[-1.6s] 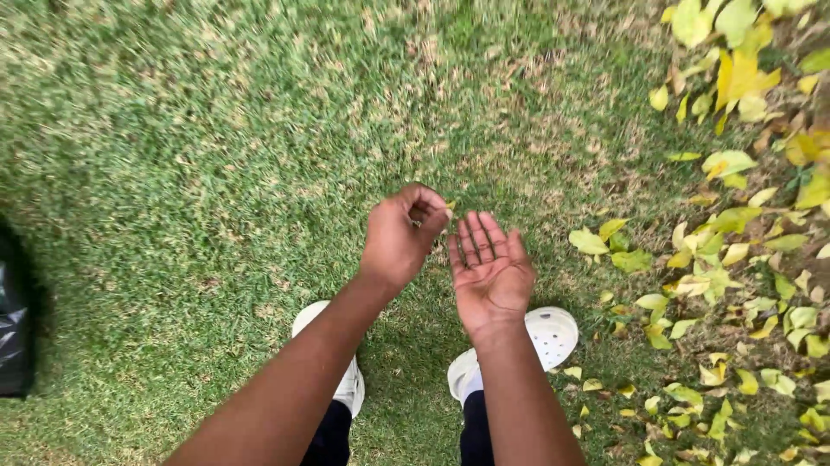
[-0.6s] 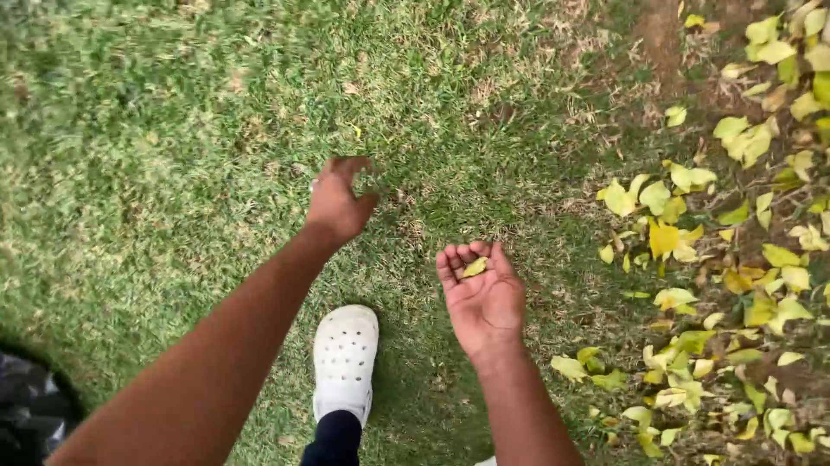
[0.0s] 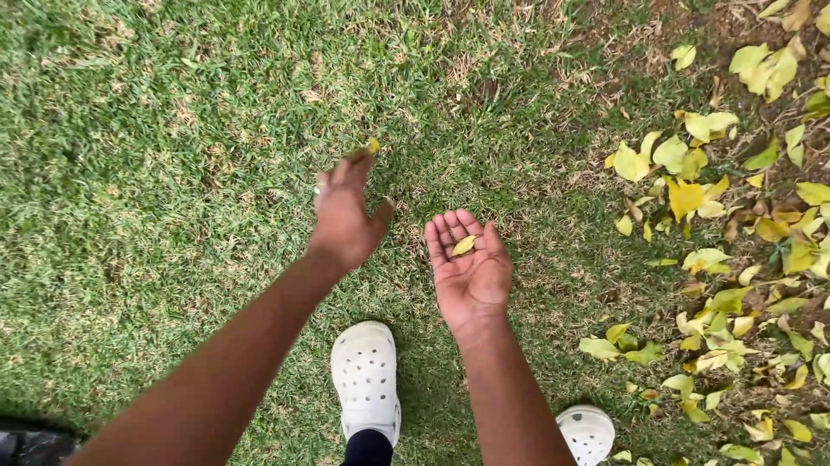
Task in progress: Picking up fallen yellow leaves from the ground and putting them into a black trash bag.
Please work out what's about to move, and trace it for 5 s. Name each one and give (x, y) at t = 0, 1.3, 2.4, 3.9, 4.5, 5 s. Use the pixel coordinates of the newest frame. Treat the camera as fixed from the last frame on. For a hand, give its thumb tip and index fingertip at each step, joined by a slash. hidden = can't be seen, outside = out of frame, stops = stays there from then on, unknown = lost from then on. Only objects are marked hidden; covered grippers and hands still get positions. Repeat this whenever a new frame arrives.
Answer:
handful of yellow-green leaves: (463, 245) (755, 342) (668, 254) (676, 244) stops
left hand: (386, 208)/(367, 153) (671, 291)/(684, 285) (641, 216)/(663, 190) (675, 213)/(688, 209) (625, 208)/(647, 187) (615, 203)/(635, 195)
right hand: (493, 221)/(464, 215) (795, 324)/(781, 328) (699, 249)/(685, 245) (724, 270)/(704, 237) (717, 261)/(691, 228) (721, 260)/(696, 231)

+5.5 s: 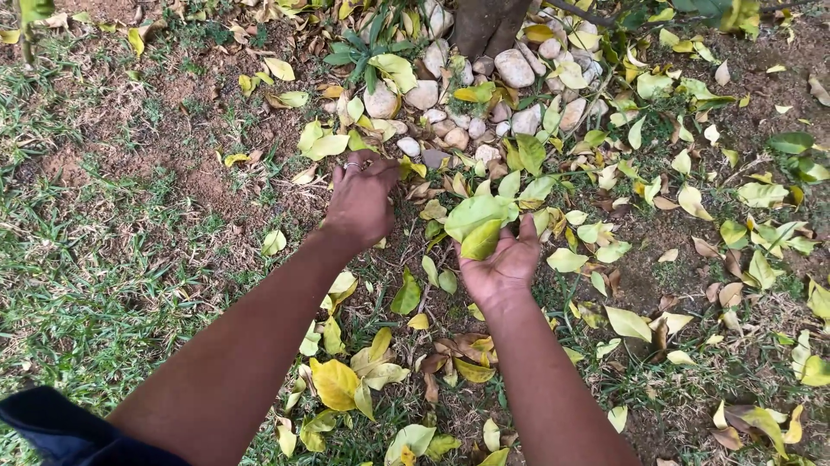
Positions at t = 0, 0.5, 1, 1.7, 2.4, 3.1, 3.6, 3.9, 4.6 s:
left hand: (378, 213)/(404, 168) (400, 188)/(413, 175) (400, 205)/(423, 180) (403, 233)/(421, 197) (467, 223)/(482, 210) (387, 215)/(384, 186) (361, 168)/(362, 168) (380, 191)/(373, 185) (421, 188)/(413, 176)
right hand: (532, 215)/(485, 200) (513, 221)/(481, 201) (517, 222)/(483, 203) (523, 222)/(494, 202) (524, 227)/(491, 207) (532, 226)/(498, 198) (532, 225)/(497, 201) (530, 224)/(496, 202) (521, 220)/(487, 199)

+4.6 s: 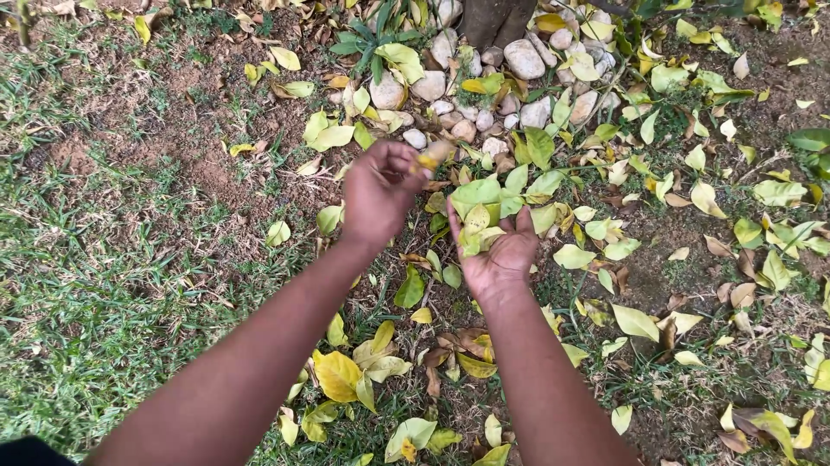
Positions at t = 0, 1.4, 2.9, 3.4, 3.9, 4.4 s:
handful of yellow-green leaves: (482, 212) (479, 203) (360, 238) outside hidden hidden
left hand: (426, 173)/(418, 161) (452, 193)/(460, 190) (265, 200)/(317, 217) outside unknown
right hand: (527, 207)/(492, 185) (513, 209)/(485, 185) (408, 198)/(353, 189) (237, 372)/(128, 400) unknown

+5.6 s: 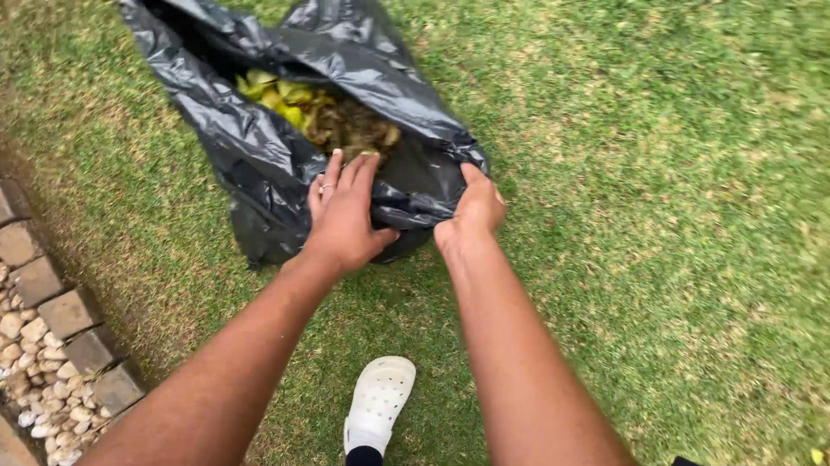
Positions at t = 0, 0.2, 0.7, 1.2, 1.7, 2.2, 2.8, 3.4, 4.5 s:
black trash bag: (318, 129) (336, 124) (556, 216) (697, 244) (704, 233) (597, 158) stops
bunch of leaves with a large golden-yellow leaf: outside outside outside outside outside outside outside (829, 418) outside
left hand: (393, 236)/(372, 156) (396, 238)/(391, 198) (629, 312)/(632, 285) outside/(767, 447) outside outside outside outside outside
right hand: (466, 162)/(468, 162) (547, 168)/(537, 166) outside outside outside outside outside outside outside

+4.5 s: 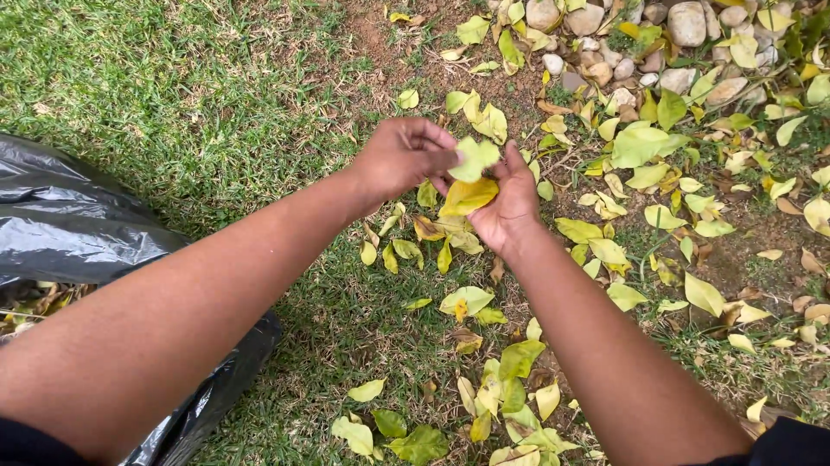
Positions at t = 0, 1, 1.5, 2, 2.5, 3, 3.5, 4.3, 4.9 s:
black trash bag: (97, 291) (97, 291) (97, 291) (97, 291) outside (95, 296) (149, 238) (100, 221) (100, 221)
bunch of leaves with a large golden-yellow leaf: (468, 195) (465, 182) (309, 157) outside hidden hidden hidden hidden hidden
left hand: (457, 157)/(455, 152) (432, 144)/(436, 137) (280, 127)/(322, 119) outside/(9, 280) outside outside unknown
right hand: (509, 141)/(469, 146) (477, 133)/(457, 146) (326, 103)/(292, 122) outside (187, 273)/(214, 243) (211, 122)/(212, 128) (257, 68)/(271, 38) (451, 184)/(441, 178) (441, 210)/(432, 202)

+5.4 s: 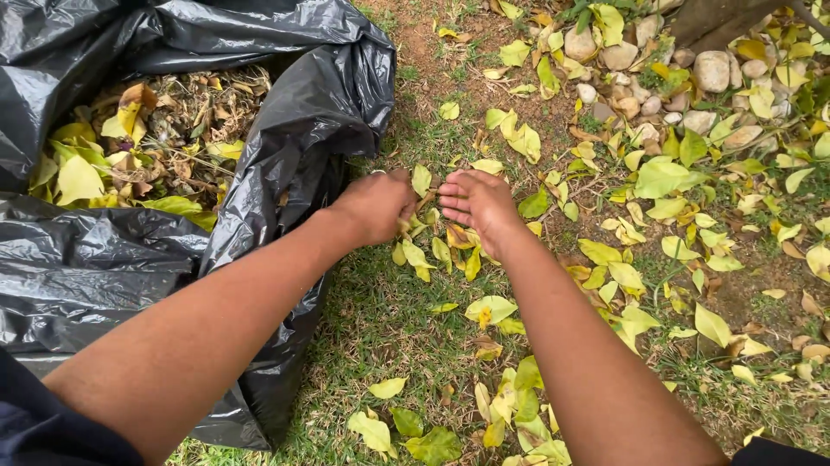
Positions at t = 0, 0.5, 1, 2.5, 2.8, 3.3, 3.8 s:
left hand: (397, 227)/(400, 218) (402, 200)/(400, 182) (407, 172)/(405, 165) outside outside/(322, 5) (389, 194)/(382, 179) (390, 184)/(379, 178)
right hand: (457, 176)/(447, 178) (432, 195)/(431, 186) (441, 195)/(443, 179) (224, 39)/(220, 28) (421, 80)/(410, 76) (473, 164)/(464, 162) (449, 175)/(441, 174)

